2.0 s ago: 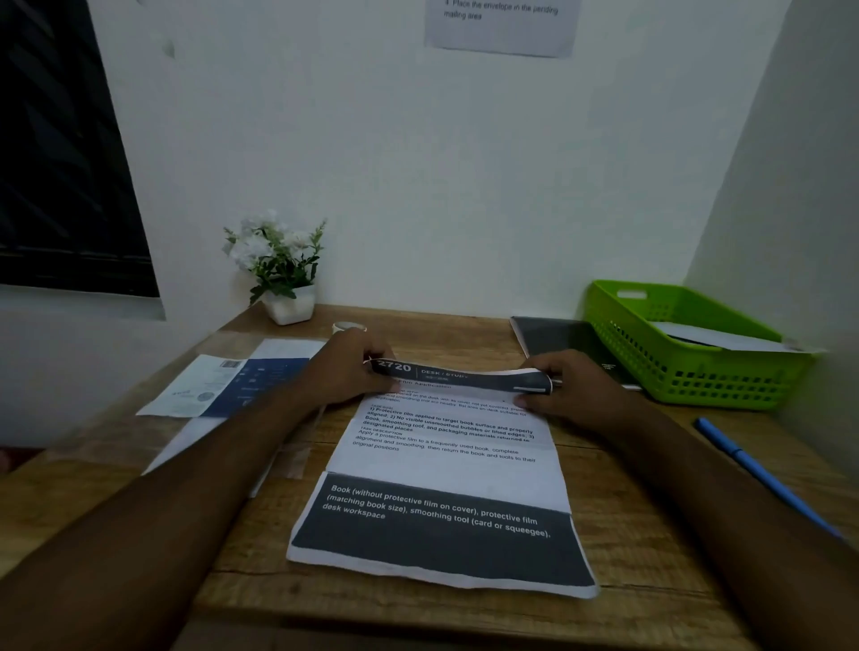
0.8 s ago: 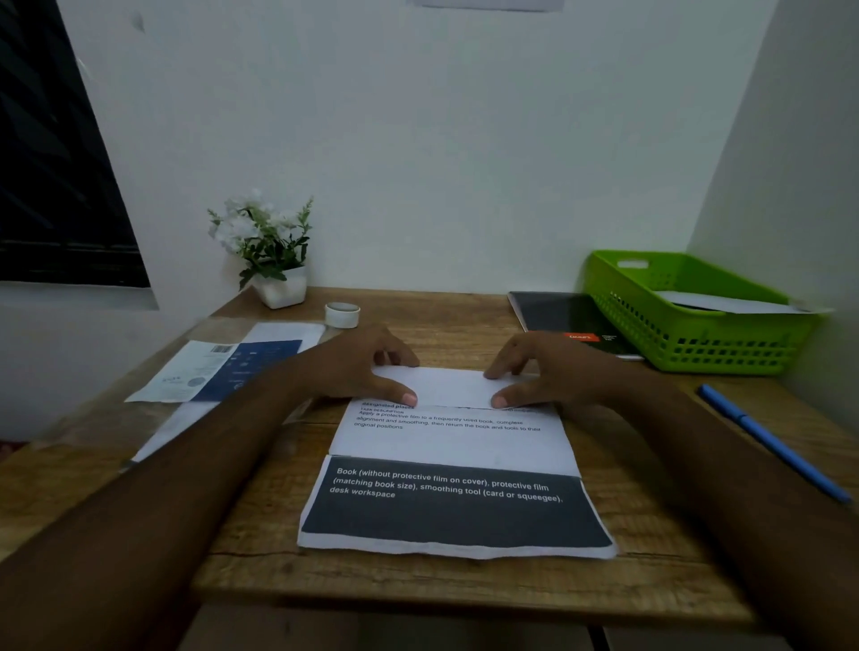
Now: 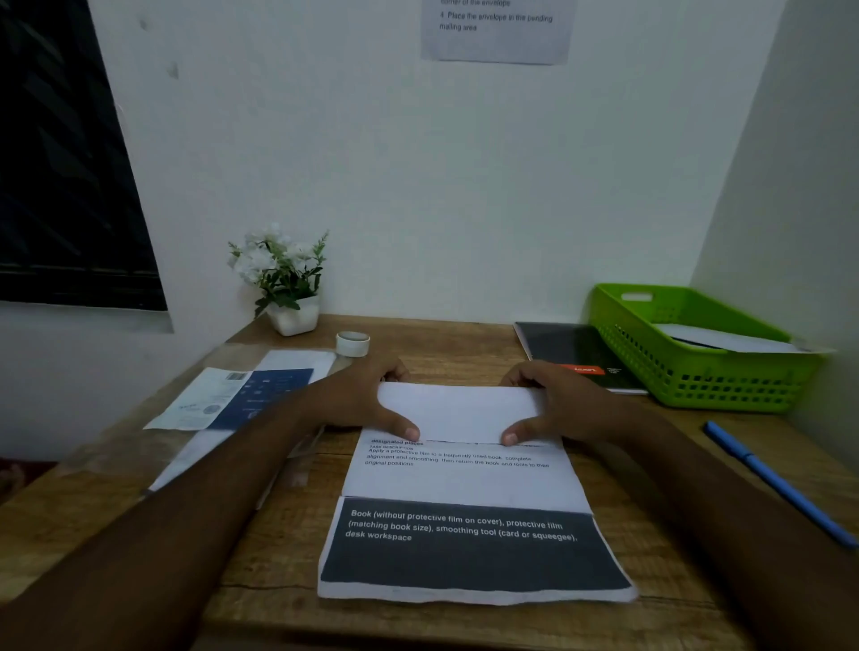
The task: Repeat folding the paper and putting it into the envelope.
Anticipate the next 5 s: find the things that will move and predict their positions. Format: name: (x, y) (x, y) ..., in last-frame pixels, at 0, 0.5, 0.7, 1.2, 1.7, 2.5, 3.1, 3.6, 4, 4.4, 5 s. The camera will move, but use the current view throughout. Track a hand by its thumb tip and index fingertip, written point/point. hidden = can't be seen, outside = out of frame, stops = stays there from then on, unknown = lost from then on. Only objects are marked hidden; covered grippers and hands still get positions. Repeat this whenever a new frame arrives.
printed paper sheet: (470, 486) (453, 438) (461, 428) (464, 433) (455, 434) (458, 432) (460, 410) (461, 413) (457, 423) (455, 423) (464, 424)
left hand: (424, 435)/(415, 388) (421, 396)/(406, 377) (418, 395)/(409, 380) (431, 423)/(422, 401) (437, 428)/(441, 371) (438, 438)/(447, 346) (439, 411)/(435, 383) (428, 407)/(429, 396) (438, 427)/(436, 404) (443, 434)/(440, 402) (410, 432)/(415, 395)
right hand: (501, 443)/(501, 394) (509, 408)/(523, 387) (519, 394)/(506, 386) (502, 424)/(490, 407) (468, 424)/(463, 396) (476, 442)/(471, 376) (485, 407)/(487, 381) (491, 400)/(474, 391) (473, 423)/(466, 399) (463, 432)/(456, 401) (513, 444)/(504, 409)

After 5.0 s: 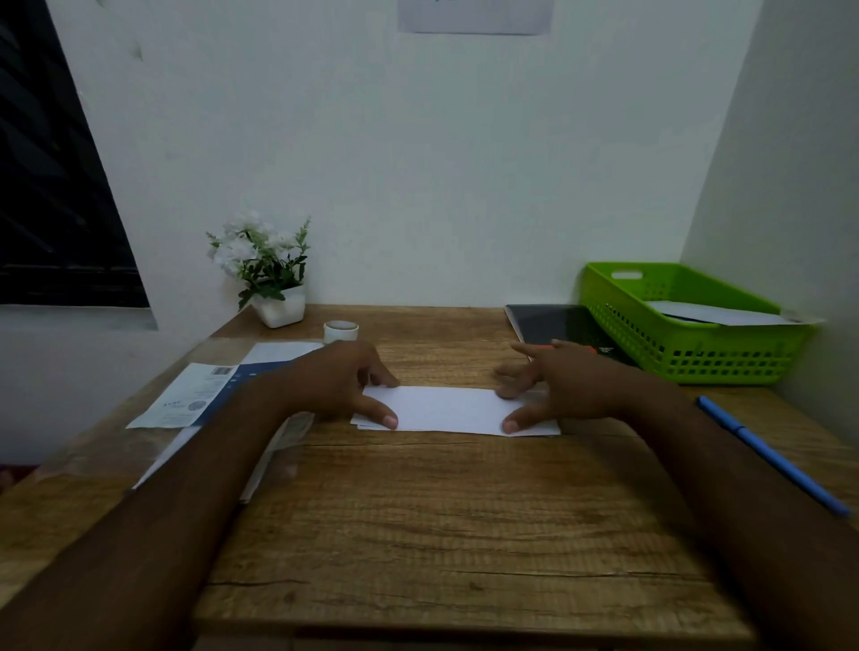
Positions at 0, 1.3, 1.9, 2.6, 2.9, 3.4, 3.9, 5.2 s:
white envelope: (185, 436) (185, 436) (185, 436) (185, 436) (185, 436) (185, 436) (39, 531) (395, 459)
clear plastic sleeve with blue and white label: (215, 393) (215, 393) (215, 393) (215, 393) (215, 393) (236, 390) (212, 399) (206, 398)
left hand: (400, 419)/(404, 382) (354, 351)/(344, 317) (347, 354)/(338, 321) (350, 351)/(342, 323) (352, 352)/(345, 319) (260, 389)/(264, 389) (199, 424)/(205, 429) (308, 363)/(316, 341)
right hand: (505, 427)/(496, 392) (498, 391)/(491, 384) (497, 389)/(491, 380) (497, 391)/(491, 383) (494, 390)/(485, 375) (331, 466)/(314, 445) (153, 588)/(157, 521) (593, 433)/(538, 398)

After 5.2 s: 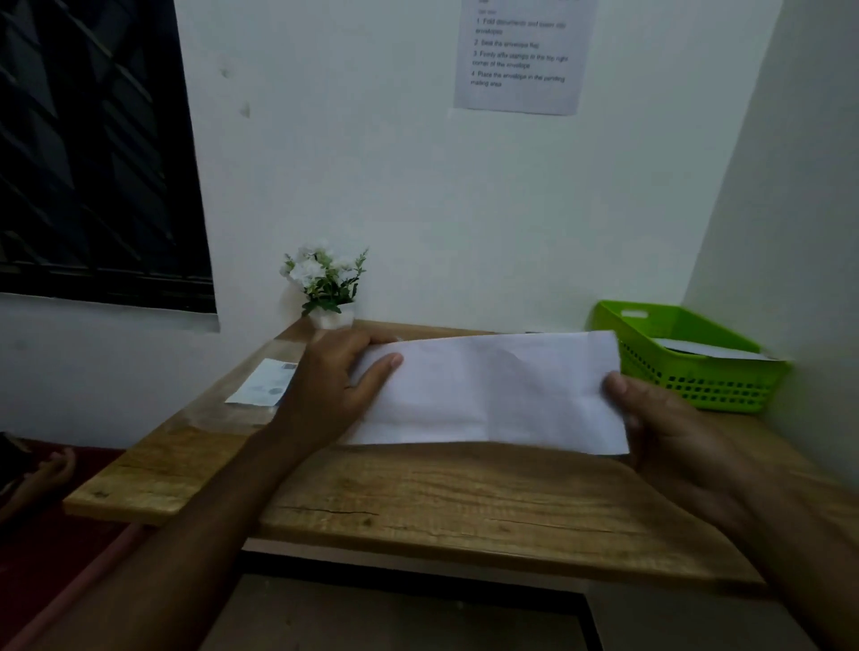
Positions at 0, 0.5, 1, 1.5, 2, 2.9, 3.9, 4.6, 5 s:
printed paper sheet: (493, 402) (493, 402) (493, 402) (493, 402) (493, 402) (500, 374) (556, 290) (543, 306) (545, 303)
white envelope: (483, 392) (461, 331) (454, 335) (447, 336) (455, 342) (386, 313) (391, 314) (389, 317) (396, 316)
left hand: (397, 351)/(396, 338) (507, 380)/(492, 293) (497, 373)/(489, 301) (491, 377)/(486, 304) (492, 381)/(501, 310) (420, 342)/(413, 293) (424, 343)/(416, 288) (424, 348)/(413, 288) (430, 347)/(423, 288)
right hand: (598, 401)/(559, 390) (521, 333)/(511, 334) (532, 332)/(511, 337) (516, 359)/(512, 343) (529, 344)/(516, 338) (542, 392)/(548, 383) (596, 313)/(602, 300) (582, 322)/(583, 305) (585, 321)/(582, 308)

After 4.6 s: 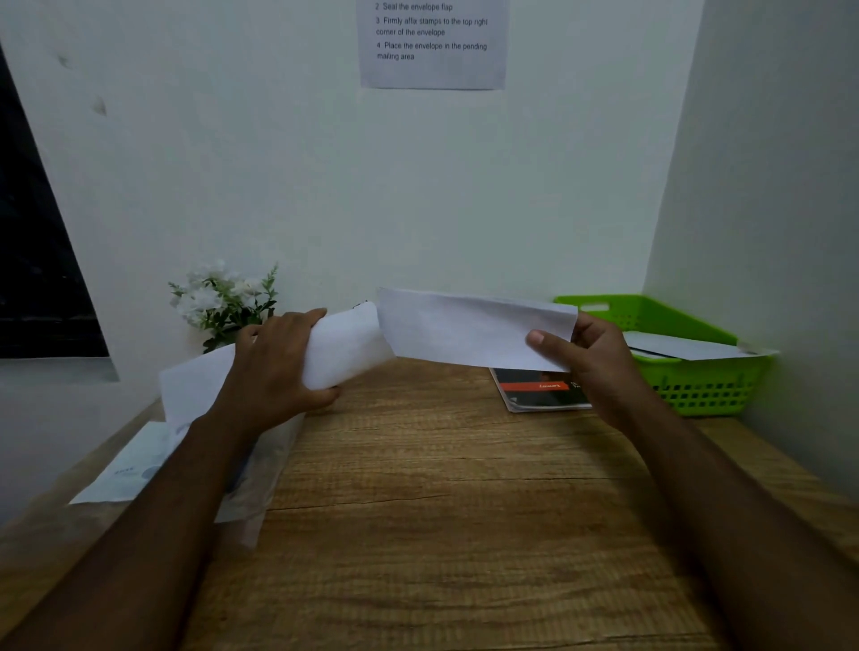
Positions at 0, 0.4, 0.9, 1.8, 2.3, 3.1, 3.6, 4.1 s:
printed paper sheet: (476, 329) (478, 326) (480, 337) (479, 356) (477, 369) (469, 372) hidden hidden
white envelope: (275, 365) (282, 365) (282, 365) (301, 382) (326, 395) (332, 397) (349, 405) (352, 401)
left hand: (340, 391)/(324, 314) (348, 390)/(335, 313) (346, 391)/(333, 313) (361, 413)/(367, 330) (383, 433)/(396, 344) (395, 427)/(398, 339) (416, 442)/(422, 352) (417, 439)/(416, 337)
right hand: (532, 337)/(531, 315) (534, 336)/(530, 319) (536, 344)/(532, 326) (537, 350)/(532, 326) (535, 353)/(528, 335) (495, 370)/(497, 377) (465, 402)/(451, 400) (455, 396)/(447, 378)

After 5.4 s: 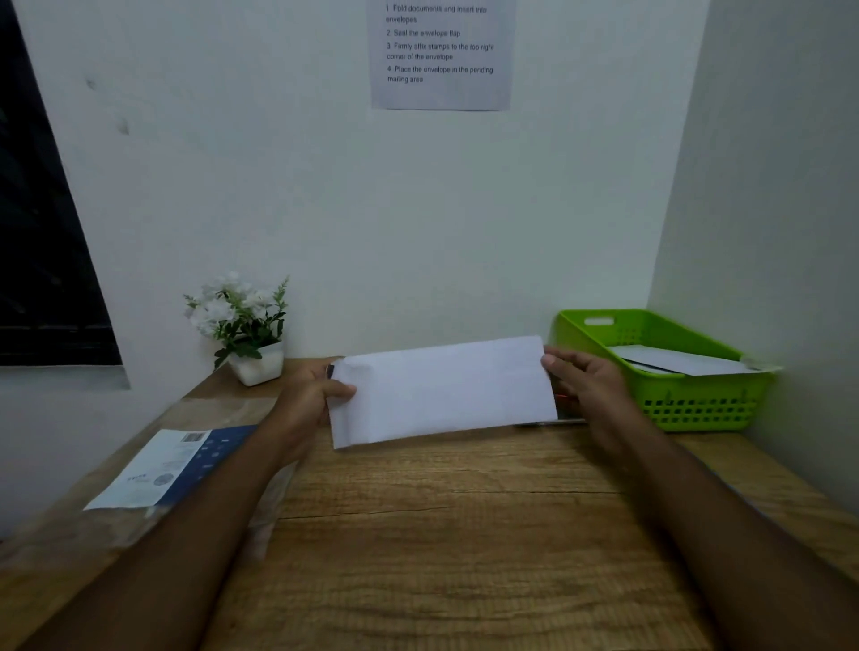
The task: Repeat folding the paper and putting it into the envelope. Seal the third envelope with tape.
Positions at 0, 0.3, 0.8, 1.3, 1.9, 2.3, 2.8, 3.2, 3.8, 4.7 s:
white envelope: (443, 391) (444, 404) (444, 410) (430, 390) (425, 356) (434, 399) (448, 464) stops
small tape roll: hidden hidden hidden hidden (324, 393) (324, 393) (324, 393) (324, 388) (341, 385) (428, 396)
left hand: (351, 391)/(361, 370) (356, 394)/(361, 379) (348, 378)/(360, 382) (333, 349)/(349, 342) (322, 343)/(328, 329) (338, 382)/(336, 342) (343, 429)/(348, 426) (342, 408)/(342, 398) (359, 402)/(350, 391) (442, 421)/(431, 353)
right hand: (543, 360)/(540, 351) (541, 361)/(531, 369) (541, 367)/(531, 364) (528, 384)/(529, 369) (531, 377)/(527, 373) (540, 364)/(533, 352) (535, 430)/(525, 409) (528, 436)/(523, 417) (490, 396)/(486, 396) (436, 422)/(449, 373)

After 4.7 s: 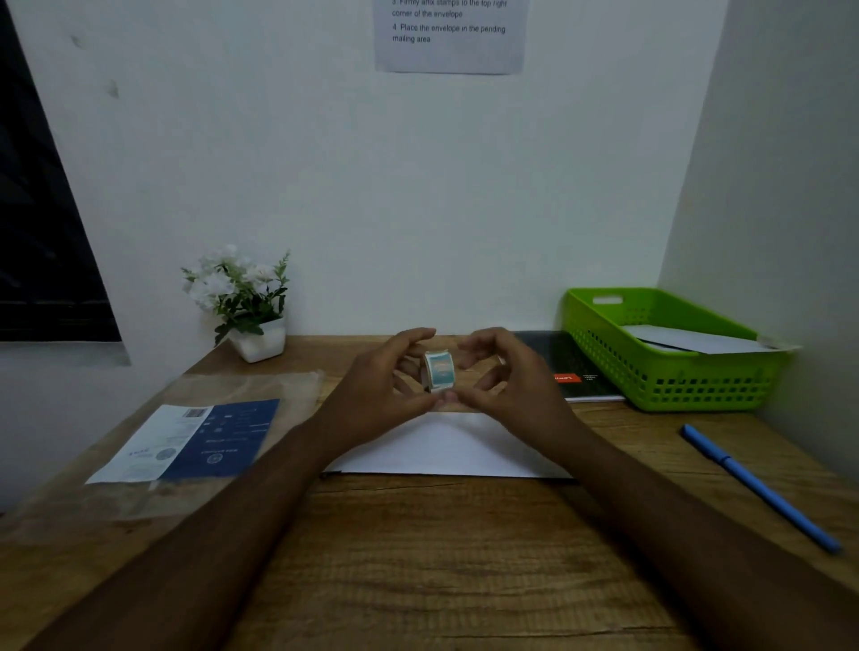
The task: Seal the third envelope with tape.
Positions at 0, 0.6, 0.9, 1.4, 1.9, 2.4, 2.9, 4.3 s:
small tape roll: (438, 372) (442, 387) (444, 386) (444, 383) (442, 390) (387, 379) (319, 367) (320, 368)
small green piece of tape: hidden hidden hidden hidden (457, 369) (495, 342) (473, 353) (455, 379)
left hand: (450, 399)/(438, 329) (435, 416)/(446, 357) (440, 421)/(452, 351) (446, 414)/(442, 344) (443, 420)/(439, 355) (397, 409)/(399, 357) (319, 376)/(324, 343) (442, 373)/(446, 367)
right hand: (444, 399)/(458, 350) (454, 385)/(450, 357) (457, 382)/(455, 367) (456, 373)/(460, 373) (469, 359)/(466, 371) (507, 335)/(497, 346) (487, 355)/(476, 351) (463, 381)/(472, 337)

